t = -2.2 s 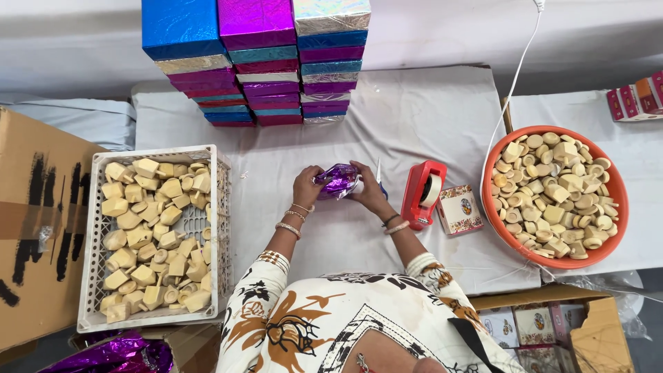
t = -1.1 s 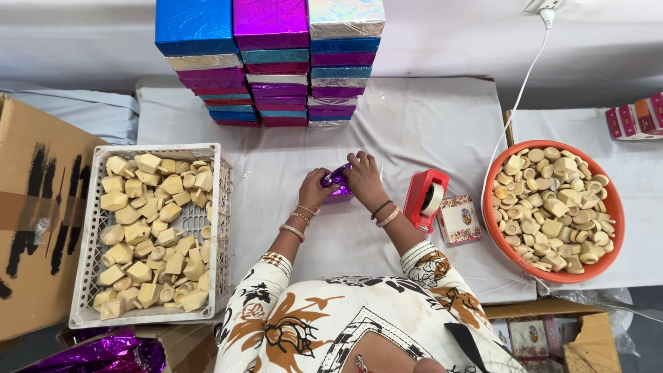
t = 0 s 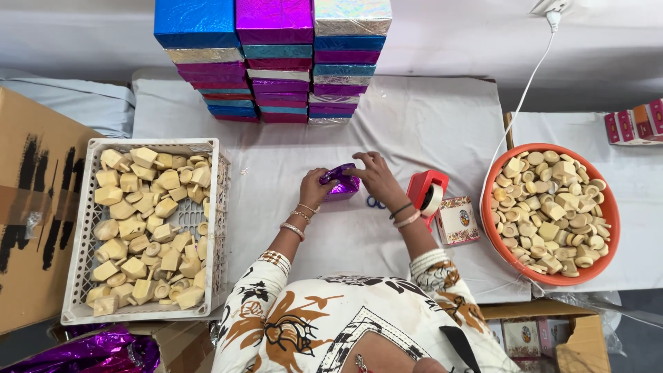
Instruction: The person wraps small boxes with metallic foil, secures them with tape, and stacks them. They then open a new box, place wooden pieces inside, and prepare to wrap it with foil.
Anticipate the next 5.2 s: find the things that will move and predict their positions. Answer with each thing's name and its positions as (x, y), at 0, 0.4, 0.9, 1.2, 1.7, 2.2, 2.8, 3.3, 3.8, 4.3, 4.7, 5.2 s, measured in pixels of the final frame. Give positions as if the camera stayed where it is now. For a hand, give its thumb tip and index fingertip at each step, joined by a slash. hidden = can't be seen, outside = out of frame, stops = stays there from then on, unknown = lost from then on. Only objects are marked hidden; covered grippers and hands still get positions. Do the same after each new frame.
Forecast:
left hand: (338, 182)/(331, 176) (334, 182)/(331, 176) (334, 182)/(331, 176) (334, 177)/(330, 175) (331, 165)/(329, 163) (325, 168)/(329, 157) (341, 177)/(335, 147) (345, 179)/(346, 150) (344, 172)/(344, 152) (338, 169)/(338, 164) (336, 168)/(338, 163) (336, 166)/(344, 161)
right hand: (360, 174)/(345, 169) (354, 173)/(359, 170) (348, 176)/(363, 160) (343, 184)/(355, 166) (345, 180)/(352, 172) (346, 178)/(353, 172) (345, 177)/(355, 168) (348, 173)/(355, 169) (350, 181)/(358, 173) (349, 184)/(349, 178) (347, 186)/(346, 177) (349, 189)/(339, 179)

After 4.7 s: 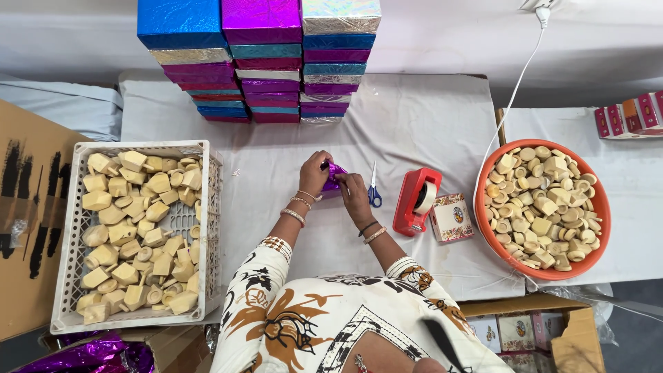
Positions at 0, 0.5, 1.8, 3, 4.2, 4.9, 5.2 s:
left hand: (328, 165)/(330, 160) (329, 163)/(336, 158) (328, 187)/(330, 178) (339, 199)/(333, 178) stops
right hand: (340, 183)/(338, 174) (342, 186)/(332, 176) (342, 181)/(335, 173) (336, 165)/(331, 160) (344, 166)/(346, 152) (328, 164)/(325, 155) (351, 162)/(350, 156)

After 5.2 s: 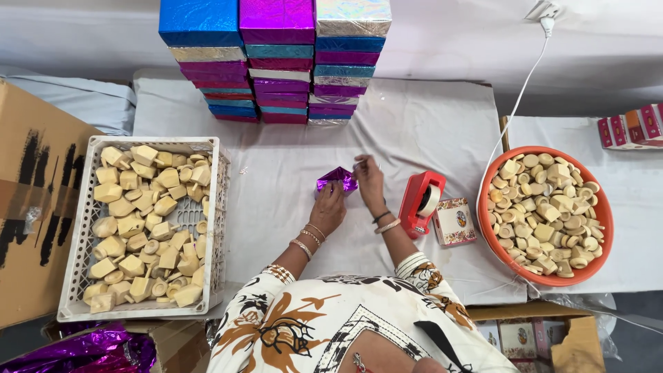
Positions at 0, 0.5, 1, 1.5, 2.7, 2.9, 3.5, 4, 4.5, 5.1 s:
left hand: (341, 203)/(340, 182) (330, 187)/(328, 175) (330, 181)/(329, 169) (327, 182)/(332, 178) (332, 190)/(332, 187) (334, 192)/(335, 188) (333, 200)/(336, 194) (324, 207)/(332, 193) (328, 201)/(344, 186) (329, 200)/(346, 184)
right hand: (358, 167)/(357, 161) (342, 178)/(346, 165) (340, 180)/(343, 170) (346, 180)/(342, 176) (343, 189)/(343, 184) (344, 189)/(344, 184) (345, 196)/(343, 187) (352, 201)/(342, 190) (350, 195)/(349, 187) (435, 225)/(439, 224)

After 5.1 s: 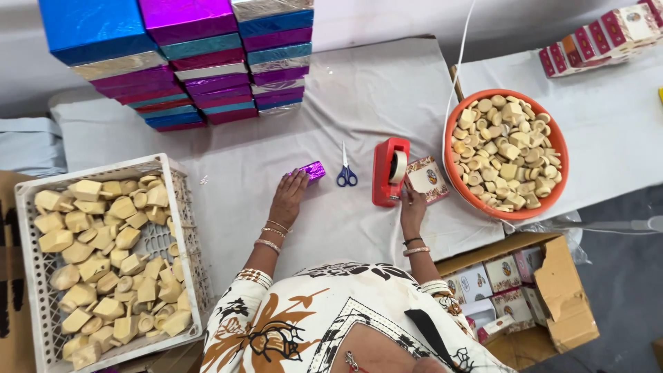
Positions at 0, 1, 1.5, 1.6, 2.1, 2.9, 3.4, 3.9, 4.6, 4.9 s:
strip of clear tape: hidden (396, 197) (396, 199) (396, 199) (355, 214) (319, 166) hidden hidden hidden hidden
right hand: (406, 191)/(409, 189) (398, 204)/(404, 205) (397, 203)/(399, 202) (397, 202)/(399, 203) (354, 214)/(356, 210) (317, 166)/(319, 165) (317, 166)/(325, 160) (334, 170)/(335, 164) (399, 193)/(401, 193) (402, 197)/(403, 197)

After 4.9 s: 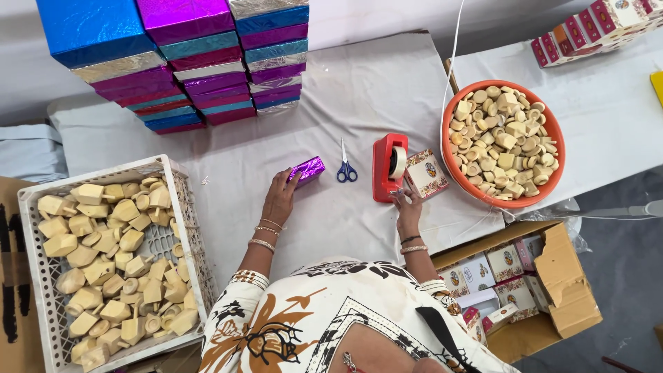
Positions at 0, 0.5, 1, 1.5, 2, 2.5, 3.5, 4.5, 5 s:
small box wrapped in purple foil: (307, 171) (306, 171) (305, 171) (304, 171) (302, 172) (299, 172) (309, 182) (313, 202) (303, 195)
strip of clear tape: hidden (397, 188) (397, 192) (394, 199) (319, 180) (299, 169) hidden hidden hidden
left hand: (289, 189)/(299, 170) (288, 190)/(299, 171) (286, 191)/(295, 173) (286, 190)/(293, 173) (285, 188)/(292, 175) (286, 187)/(291, 174) (309, 212)/(317, 202) (292, 185)/(299, 189) (282, 183)/(290, 182)
right hand: (399, 190)/(401, 190) (399, 198)/(406, 198) (397, 195)/(398, 195) (394, 198)/(395, 201) (318, 180)/(320, 179) (296, 171)/(300, 169) (336, 179)/(335, 178) (342, 178)/(323, 181) (330, 169)/(313, 171)

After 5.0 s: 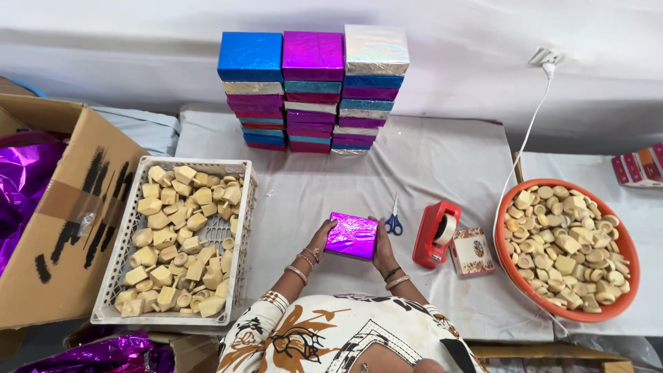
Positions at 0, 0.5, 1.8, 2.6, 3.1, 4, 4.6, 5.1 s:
small box wrapped in purple foil: (351, 235) (345, 203) (313, 40) (289, 54) stops
red tape dispenser: (436, 234) (436, 234) (436, 234) (436, 234) (440, 234) (432, 220) stops
left hand: (335, 220)/(341, 221) (324, 203)/(323, 196) (293, 30)/(280, 31) (296, 168)/(292, 165) (356, 308)/(372, 297) (308, 309)/(311, 307) (96, 280)/(94, 268) (297, 247)/(304, 240)
right hand: (383, 219)/(366, 217) (388, 198)/(366, 193) (385, 248)/(384, 247) (407, 267)/(418, 265) (423, 253)/(452, 255) (430, 283)/(443, 279) (438, 219)/(448, 217) (453, 259)/(470, 257)

